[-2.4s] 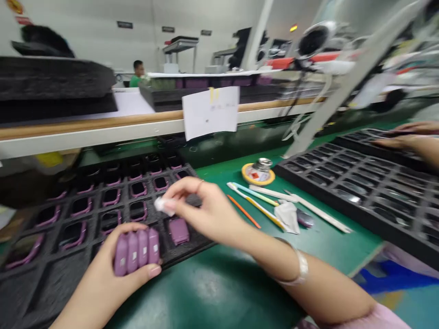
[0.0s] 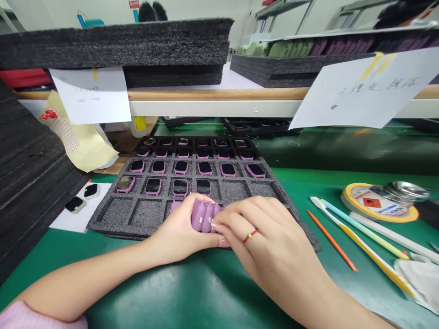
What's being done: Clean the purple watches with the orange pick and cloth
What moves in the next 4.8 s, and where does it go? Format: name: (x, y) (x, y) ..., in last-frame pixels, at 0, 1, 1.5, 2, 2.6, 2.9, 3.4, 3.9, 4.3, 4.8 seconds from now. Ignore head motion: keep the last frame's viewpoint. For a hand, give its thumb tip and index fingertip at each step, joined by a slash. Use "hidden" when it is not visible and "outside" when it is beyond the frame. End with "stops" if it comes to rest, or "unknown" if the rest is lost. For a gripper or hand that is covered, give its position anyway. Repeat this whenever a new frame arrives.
small white cloth wad: (213, 226) (220, 215) (325, 235) (325, 244) stops
larger white cleaning cloth: (420, 280) (420, 280) (420, 280) (420, 280) (220, 229) (219, 239) (213, 216) (219, 197) (245, 198) (304, 206)
left hand: (235, 243)/(214, 206) (227, 239)/(211, 206) (229, 227)/(208, 199) (229, 225)/(208, 197) (226, 238)/(211, 205) (228, 243)/(212, 207) (229, 242)/(213, 206) (227, 241)/(212, 208) (226, 240)/(212, 207) (226, 239)/(210, 203)
right hand: (229, 219)/(218, 228) (228, 214)/(227, 220) (328, 224)/(334, 231) (421, 249)/(431, 261) (225, 214)/(218, 221) (225, 220)/(220, 230) (219, 217)/(214, 226) (220, 208)/(216, 212) (241, 186)/(238, 192) (234, 225)/(225, 178)

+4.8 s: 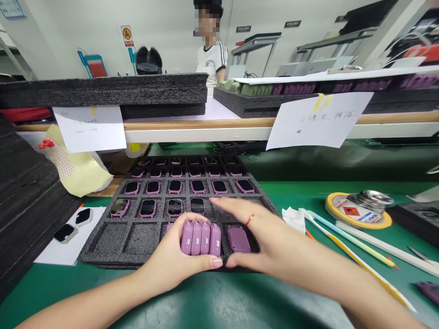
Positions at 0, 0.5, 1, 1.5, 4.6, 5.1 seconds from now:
stack of purple watches: (201, 239) (205, 245) (209, 251) (209, 249) hidden hidden
small white cloth wad: (318, 260) (318, 260) (318, 260) (318, 260) (318, 260) (389, 201)
left hand: (222, 261)/(205, 224) (230, 281)/(211, 225) (228, 293)/(220, 233) (231, 292)/(222, 238) unknown
right hand: (230, 245)/(217, 199) (192, 257)/(193, 205) (195, 264)/(207, 200) (197, 262)/(203, 201) (314, 241)/(306, 230) (371, 200)/(373, 190)

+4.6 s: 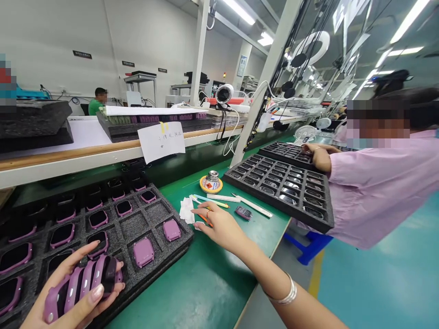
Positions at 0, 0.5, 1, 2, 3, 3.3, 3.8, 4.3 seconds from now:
stack of purple watches: hidden hidden (90, 288) (100, 290) (96, 289) (94, 286) (91, 287) (88, 287)
small white cloth wad: (190, 218) (214, 179) (195, 176) hidden (90, 293) (88, 290) (89, 288) (87, 280)
right hand: (194, 222)/(190, 216) (210, 181)/(209, 176) (189, 175)/(187, 172) (113, 283)/(106, 296) (112, 274)/(110, 283) (109, 272)/(108, 279) (110, 274)/(108, 282) (109, 267)/(104, 276)

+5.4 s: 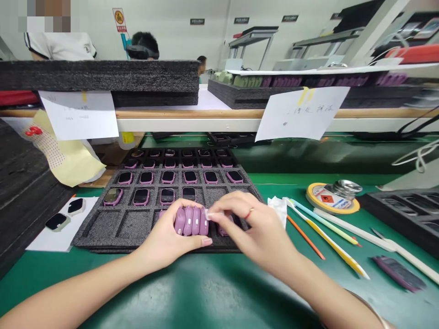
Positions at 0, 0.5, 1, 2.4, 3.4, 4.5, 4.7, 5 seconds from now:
stack of purple watches: (191, 221) (190, 221) (192, 223) (199, 229) (203, 239) (192, 242) stops
small white cloth wad: (208, 215) (291, 204) (290, 208) stops
larger white cleaning cloth: (278, 210) (278, 210) (213, 230) (286, 219) stops
left hand: (214, 240)/(200, 211) (212, 241)/(201, 211) (213, 244)/(200, 212) (191, 201)/(206, 209) (210, 240)/(212, 214) (215, 263)/(202, 223) (217, 262)/(203, 224) (216, 258)/(202, 217)
right hand: (219, 208)/(216, 213) (290, 207)/(294, 211) (222, 226)/(220, 229) (189, 239)/(192, 189) (190, 248)/(200, 186) (225, 204)/(205, 181) (217, 203)/(191, 193) (227, 194)/(202, 184)

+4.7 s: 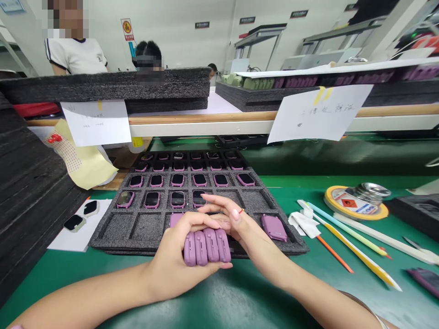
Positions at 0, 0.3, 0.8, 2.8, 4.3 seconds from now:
stack of purple watches: (206, 247) (207, 246) (200, 239) hidden (199, 239)
orange pick: (333, 251) (333, 251) (333, 251) (276, 293) (230, 285)
left hand: (233, 268)/(217, 229) (231, 264)/(216, 221) (216, 251)/(214, 212) unknown
right hand: (231, 207)/(203, 197) (242, 199)/(214, 188) (321, 193)/(315, 190) (247, 267)/(247, 268) (217, 261)/(212, 272)

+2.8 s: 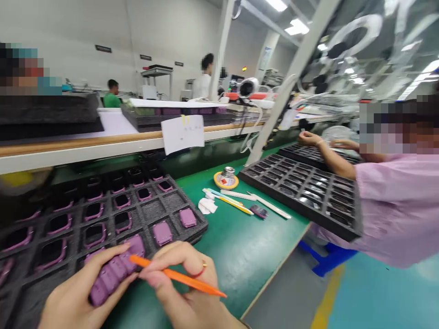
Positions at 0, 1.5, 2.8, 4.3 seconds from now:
orange pick: (178, 277) (150, 300) (156, 296) (174, 278)
right hand: (148, 272)/(147, 273) (139, 284)/(134, 299) (142, 276)/(136, 289) (152, 277)/(146, 284)

